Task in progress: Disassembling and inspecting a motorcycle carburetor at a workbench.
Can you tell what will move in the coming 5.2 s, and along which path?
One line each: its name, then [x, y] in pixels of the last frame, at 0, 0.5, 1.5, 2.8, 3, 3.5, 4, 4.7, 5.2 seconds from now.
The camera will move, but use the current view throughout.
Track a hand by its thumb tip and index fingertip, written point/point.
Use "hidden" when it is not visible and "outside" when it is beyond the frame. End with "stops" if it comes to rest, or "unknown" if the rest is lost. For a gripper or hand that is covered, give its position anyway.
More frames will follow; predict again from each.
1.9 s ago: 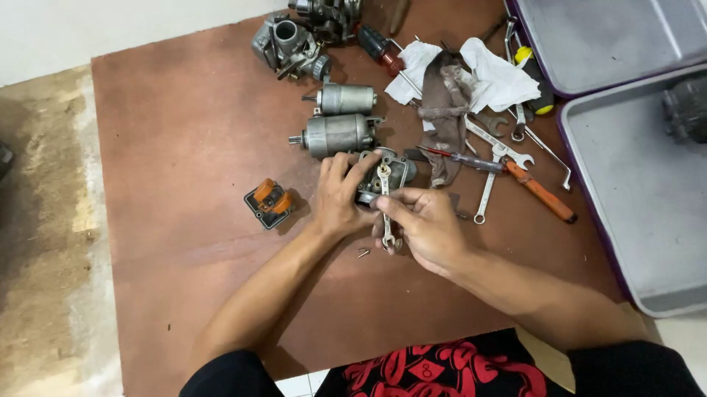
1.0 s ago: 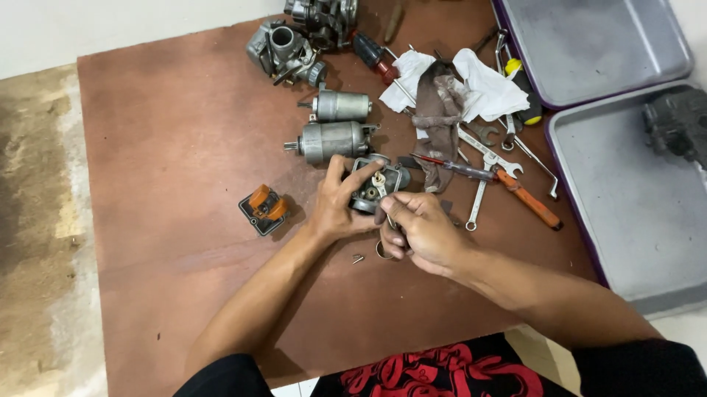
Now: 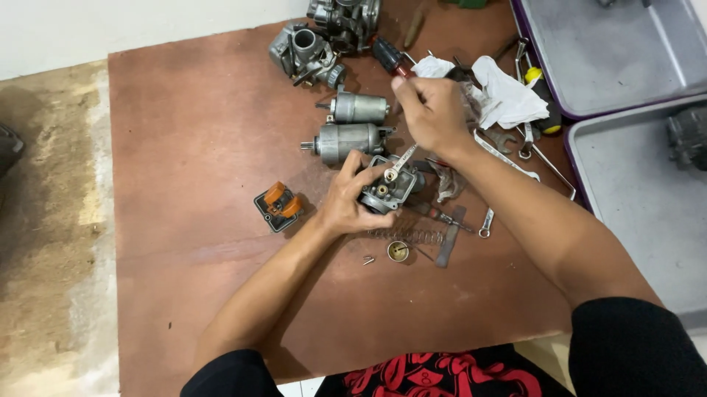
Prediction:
small silver open-end wrench: [409, 154] [402, 161] [416, 226] [406, 212] [410, 208] [425, 177] [386, 151] [397, 152] [435, 151]
right hand: [395, 80]/[410, 119] [404, 169]/[404, 169] [415, 220]/[408, 212] [399, 202]/[393, 210] [403, 199]/[394, 208] [423, 132]/[442, 168] [329, 75]/[362, 113] [370, 161]/[396, 157] [433, 158]/[429, 160]

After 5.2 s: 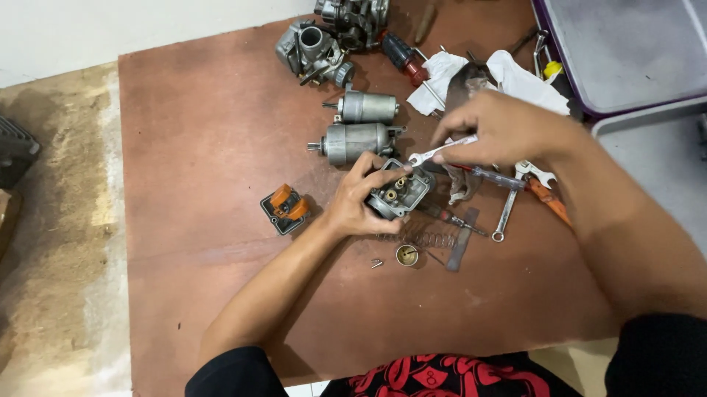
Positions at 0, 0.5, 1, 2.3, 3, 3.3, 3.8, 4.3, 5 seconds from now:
small silver open-end wrench: [445, 149] [438, 201] [430, 203] [423, 209] [419, 197] [431, 179] [414, 147] [410, 147] [404, 148]
left hand: [405, 217]/[405, 172] [408, 216]/[406, 168] [408, 216]/[406, 168] [406, 215]/[406, 165] [405, 210]/[402, 163] [404, 212]/[402, 164] [404, 216]/[398, 170] [403, 214]/[390, 177] [403, 214]/[396, 177]
right hand: [444, 157]/[440, 158] [433, 200]/[430, 192] [421, 203]/[425, 193] [411, 208]/[409, 184] [413, 202]/[408, 189] [417, 180]/[414, 175] [390, 69]/[406, 99] [297, 158]/[318, 151] [388, 127]/[377, 121]

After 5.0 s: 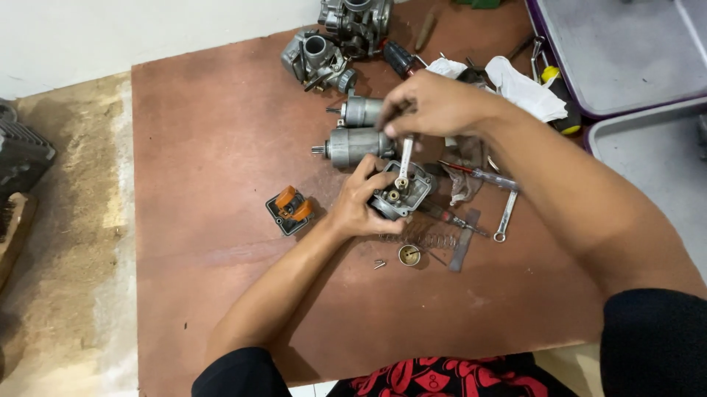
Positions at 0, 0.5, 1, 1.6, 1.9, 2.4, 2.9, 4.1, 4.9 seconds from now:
small silver open-end wrench: [408, 151] [433, 159] [437, 190] [434, 198] [433, 201] [429, 203] [432, 174] [480, 181] [467, 195]
right hand: [392, 131]/[381, 125] [441, 156]/[427, 155] [439, 196]/[432, 184] [434, 201]/[426, 191] [428, 205]/[426, 192] [418, 201]/[417, 190] [429, 137]/[447, 162] [429, 125]/[446, 135] [471, 209]/[482, 200]

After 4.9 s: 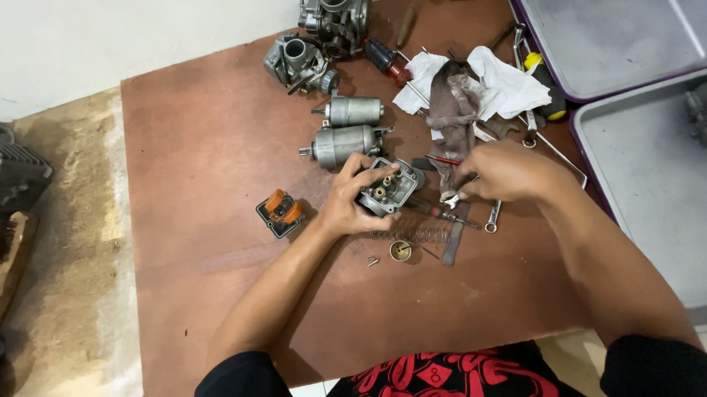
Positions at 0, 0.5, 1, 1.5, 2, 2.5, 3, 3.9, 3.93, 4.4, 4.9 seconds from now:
small silver open-end wrench: [461, 190] [413, 183] [412, 179] [419, 192] [411, 200] [406, 167] [391, 157] [403, 160] [404, 156] [431, 165] [432, 186]
right hand: [465, 204]/[476, 194] [383, 193]/[386, 175] [396, 184]/[392, 167] [428, 197]/[424, 189] [410, 207]/[410, 192] [398, 143]/[433, 165] [357, 132]/[390, 134] [406, 166]/[397, 158] [405, 163]/[394, 155] [436, 169]/[428, 163] [426, 189]/[420, 183]

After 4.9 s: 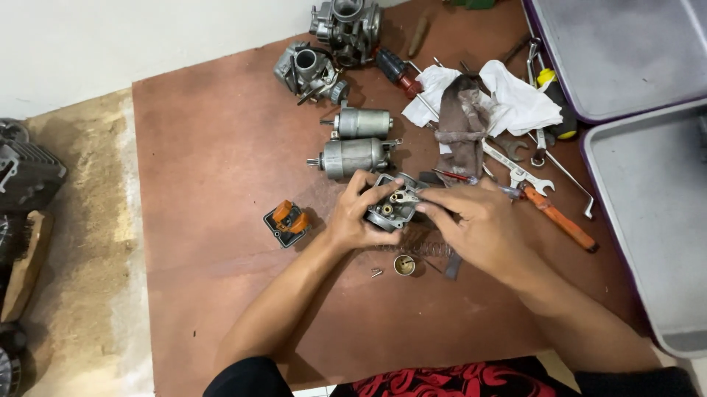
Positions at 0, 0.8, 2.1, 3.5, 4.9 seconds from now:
small silver open-end wrench: [431, 203] [425, 202] [428, 203] [421, 178] [406, 168]
right hand: [425, 206]/[419, 199] [422, 201]/[414, 193] [429, 211]/[420, 195] [426, 182]/[422, 179] [413, 178]/[403, 167]

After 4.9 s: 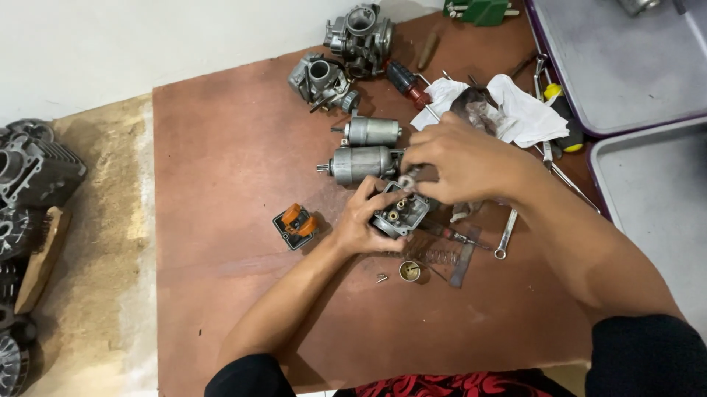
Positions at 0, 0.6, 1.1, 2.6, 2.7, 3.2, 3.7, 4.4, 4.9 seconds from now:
small silver open-end wrench: [415, 173] [414, 221] [423, 218] [368, 219] [341, 223] [318, 227] [380, 192] [436, 197] [437, 196]
open gray carburetor body: [400, 212] [395, 214] [396, 213] hidden hidden [398, 227] [402, 215] stops
small brass carburetor jet: [401, 204] [401, 205] [401, 205] hidden hidden hidden hidden [309, 208] [309, 208]
orange carburetor float: [299, 221] [299, 221] [299, 221] [299, 221] [299, 221] [297, 220] [323, 188] stops
left hand: [408, 235]/[405, 193] [412, 233]/[406, 194] [411, 234]/[407, 193] [409, 246]/[400, 216] [405, 248]/[397, 211] [401, 255]/[393, 185] [412, 236]/[394, 197] [414, 235]/[407, 185] [412, 236]/[405, 187]
right hand: [422, 183]/[412, 172] [398, 205]/[406, 204] [403, 211]/[411, 204] [373, 206]/[343, 206] [350, 209]/[326, 215] [323, 208]/[314, 225] [382, 183]/[355, 183] [413, 206]/[407, 202] [415, 205]/[406, 202]

